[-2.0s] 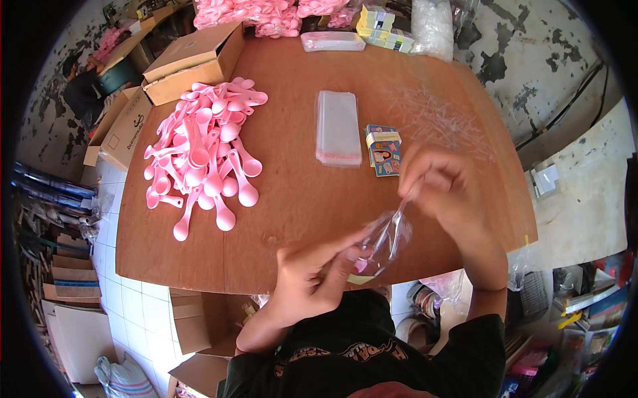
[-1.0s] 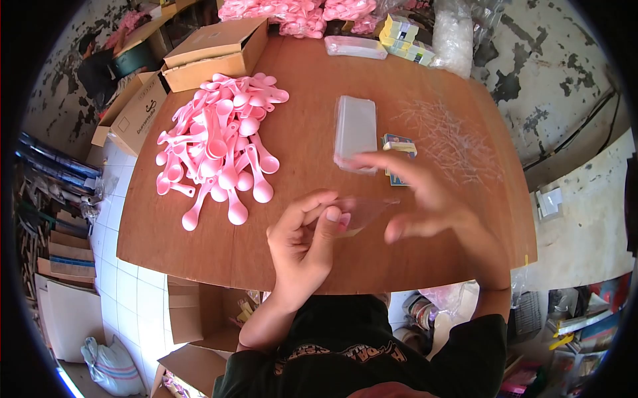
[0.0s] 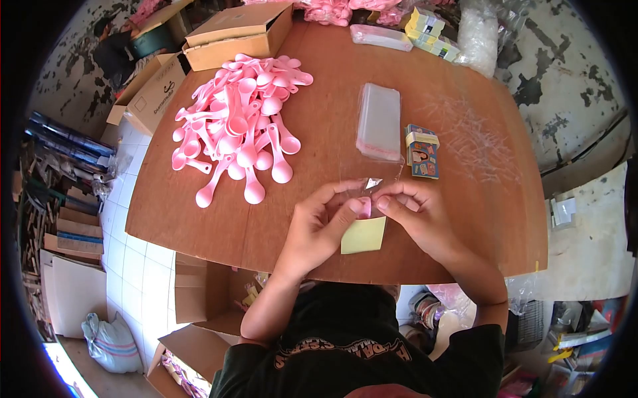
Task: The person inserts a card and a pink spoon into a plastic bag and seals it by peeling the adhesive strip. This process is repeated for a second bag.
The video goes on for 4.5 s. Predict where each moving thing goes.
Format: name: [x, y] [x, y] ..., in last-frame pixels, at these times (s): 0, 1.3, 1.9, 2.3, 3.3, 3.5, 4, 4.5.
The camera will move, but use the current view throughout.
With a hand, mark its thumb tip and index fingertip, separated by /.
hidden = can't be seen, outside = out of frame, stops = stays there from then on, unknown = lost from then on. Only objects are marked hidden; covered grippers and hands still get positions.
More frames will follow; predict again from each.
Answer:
clear bag packed with card and pink spoon: [365, 209] [364, 238] [241, 298] hidden hidden hidden hidden hidden
clear plastic bag: [380, 121] [380, 121] [380, 121] [375, 122] [363, 149] [364, 148] [365, 151] [359, 152]
blue picture card with yellow back: [423, 153] [423, 153] [423, 153] [423, 153] [414, 149] [414, 151] [428, 164] [398, 189]
left hand: [360, 204]/[361, 181] [342, 214]/[350, 213] [244, 290]/[243, 278] [299, 335]/[316, 331] [370, 147]/[376, 141] [374, 151]/[377, 142] [374, 151]/[377, 143] [373, 145]/[376, 140]
right hand: [379, 202]/[373, 197] [389, 224]/[385, 209] [399, 143]/[397, 139] [382, 141]/[383, 137] [422, 174]/[422, 163] [427, 177]/[427, 168] [454, 182]/[456, 176] [411, 220]/[416, 214]

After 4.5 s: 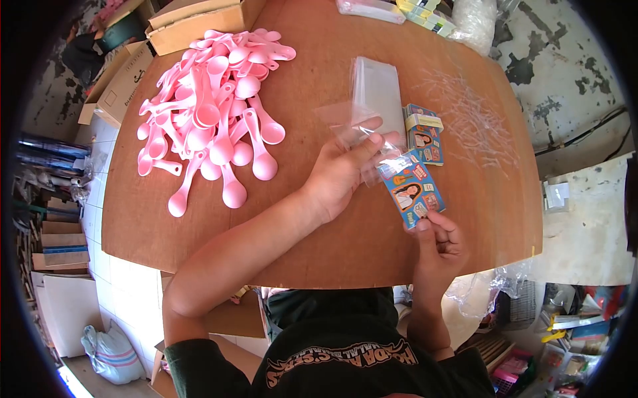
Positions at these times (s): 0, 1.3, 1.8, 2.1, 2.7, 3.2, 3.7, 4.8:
clear plastic bag: [361, 141] [370, 146] [394, 173] [406, 191] [403, 193] [398, 234] [333, 253] [282, 250]
blue picture card with yellow back: [412, 189] [392, 190] [400, 176] [409, 170] [417, 196] [401, 239] [323, 247] [241, 255]
left hand: [379, 135]/[379, 125] [385, 148]/[391, 137] [410, 176]/[420, 175] [418, 197]/[427, 188] [413, 178]/[423, 156] [406, 240]/[401, 194] [320, 237]/[324, 190] [258, 238]/[252, 193]
right hand: [423, 221]/[428, 214] [387, 231]/[396, 224] [406, 219]/[418, 209] [413, 213]/[431, 204] [419, 215]/[411, 205] [414, 248]/[399, 240] [390, 282]/[393, 284] [292, 141]/[281, 132]

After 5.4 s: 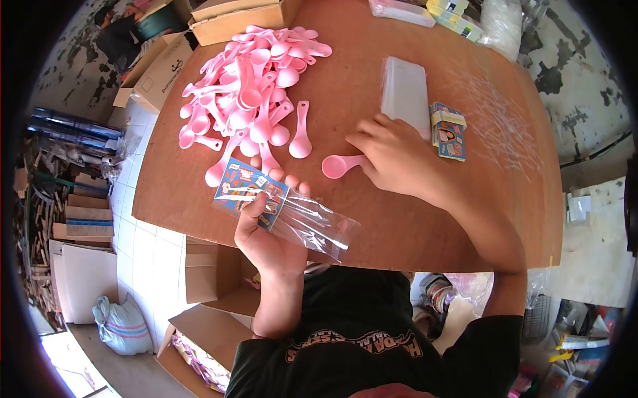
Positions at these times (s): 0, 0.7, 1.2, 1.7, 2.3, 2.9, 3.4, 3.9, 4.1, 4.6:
clear plastic bag: [287, 211] [310, 192] [324, 194] [325, 191] [325, 191] [348, 192] [461, 108] [425, 193] [416, 213] [421, 221]
blue picture card with yellow back: [252, 193] [275, 179] [289, 182] [292, 178] [290, 176] [320, 179] [458, 123] [440, 221] [412, 257] [398, 240]
pink plastic spoon: [346, 163] [395, 212] [366, 207] [369, 194] [369, 193] [369, 196] [448, 105] [421, 180] [404, 219] hidden
left hand: [257, 196]/[255, 162] [278, 170]/[278, 144] [299, 176]/[296, 149] [293, 168]/[299, 145] [309, 169]/[300, 144] [329, 173]/[358, 156] [357, 190]/[321, 139] [422, 204]/[420, 162] [404, 188]/[414, 177] [407, 205]/[418, 191]
right hand: [368, 157]/[365, 148] [422, 225]/[415, 220] [406, 220]/[392, 187] [414, 198]/[408, 170] [413, 198]/[409, 173] [409, 215]/[396, 205] [488, 89]/[482, 88] [455, 160]/[461, 176] [456, 148]/[457, 151] [450, 202]/[453, 190]

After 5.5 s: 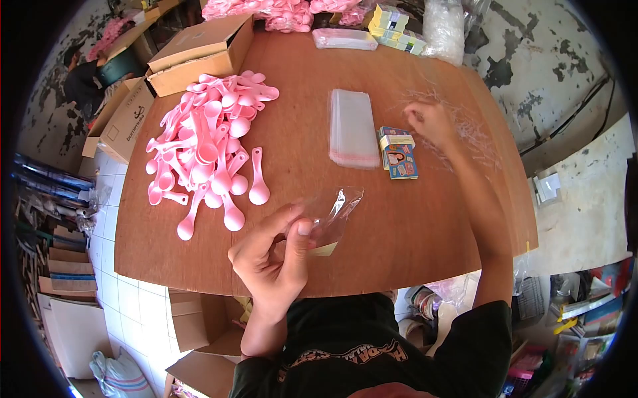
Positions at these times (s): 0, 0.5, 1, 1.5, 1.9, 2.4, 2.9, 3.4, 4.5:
clear plastic bag: [329, 219] [335, 217] [356, 206] [353, 215] [337, 215] [337, 233] [339, 244] [344, 228] [332, 215]
blue picture card with yellow back: [323, 249] [328, 243] [356, 228] [357, 242] [344, 247] [340, 260] [341, 264] [332, 258] [334, 243]
pink plastic spoon: hidden hidden [346, 206] [338, 216] [320, 213] [319, 226] [319, 230] [333, 230] [323, 217]
left hand: [301, 222]/[297, 207] [311, 216]/[309, 206] [336, 234]/[296, 186] [351, 224]/[335, 188] [327, 220]/[319, 191] [307, 213]/[316, 200] [300, 222]/[313, 213] [321, 226]/[324, 199] [320, 211]/[319, 193]
right hand: [413, 113]/[412, 112] [447, 97]/[438, 88] [370, 201]/[371, 192] [371, 207]/[362, 193] [363, 204]/[354, 194] [361, 202]/[354, 193] [366, 211]/[353, 213] [345, 236]/[341, 199] [358, 216]/[349, 191]

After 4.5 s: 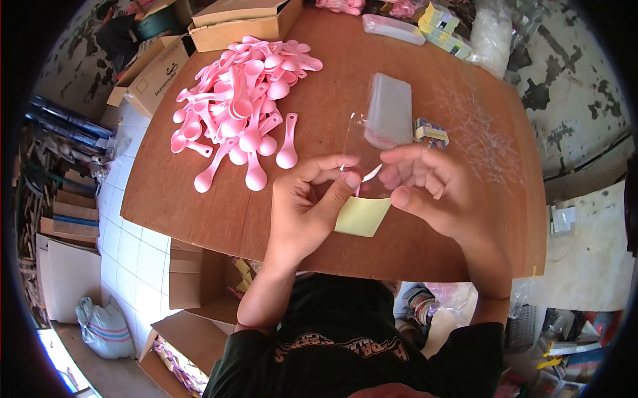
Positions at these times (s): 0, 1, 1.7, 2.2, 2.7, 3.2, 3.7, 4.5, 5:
clear plastic bag: [365, 186] [365, 221] [258, 303] hidden hidden hidden hidden hidden hidden
blue picture card with yellow back: [362, 216] [362, 237] [251, 308] hidden hidden hidden hidden hidden hidden
pink plastic spoon: [356, 187] [347, 198] hidden hidden hidden hidden hidden hidden hidden
clear plastic bag: hidden hidden hidden [392, 111] [393, 114] [394, 113] [395, 114] [366, 122] [369, 128]
left hand: [354, 179]/[355, 162] [326, 189]/[344, 185] [266, 298]/[273, 287] [240, 271]/[239, 257] [201, 270]/[187, 266] [358, 191]/[372, 174] [384, 132]/[374, 117] [378, 125]/[370, 104] [378, 132]/[380, 124]
right hand: [394, 190]/[388, 164] [402, 195]/[388, 195] [402, 173]/[402, 160] [397, 138]/[397, 138] [406, 132]/[410, 134] [405, 136]/[393, 126] [398, 136]/[394, 125] [439, 172]/[441, 154] [446, 163]/[444, 158]

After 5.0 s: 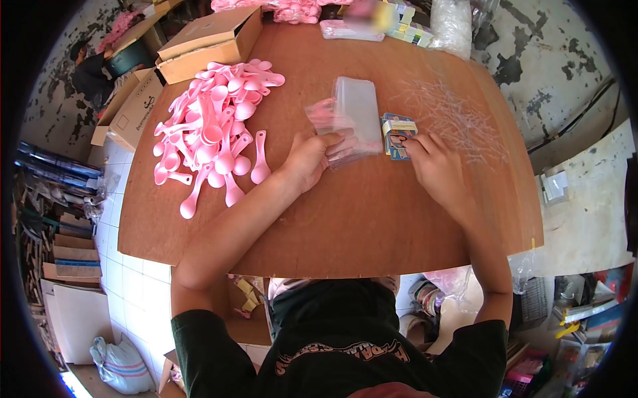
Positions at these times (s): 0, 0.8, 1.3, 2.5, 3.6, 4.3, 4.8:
clear plastic bag: [334, 132] [334, 137] [332, 130] [339, 144] [355, 167] [361, 203] [359, 203]
clear plastic bag: [339, 129] [357, 124] [368, 92] [373, 108] stops
blue picture card with yellow back: [399, 138] [399, 138] [399, 138] [405, 175] [359, 191] [364, 203] [354, 189]
left hand: [342, 134]/[344, 126] [344, 129]/[337, 120] [338, 132]/[340, 130] [347, 137]/[341, 119] [358, 168]/[351, 145] [367, 203]/[365, 188] [367, 204]/[362, 187]
right hand: [415, 153]/[412, 147] [342, 104]/[345, 97] [379, 77]/[381, 63] [418, 199]/[418, 191] [371, 222]/[371, 213] [383, 231]/[387, 216] [377, 223]/[382, 210]

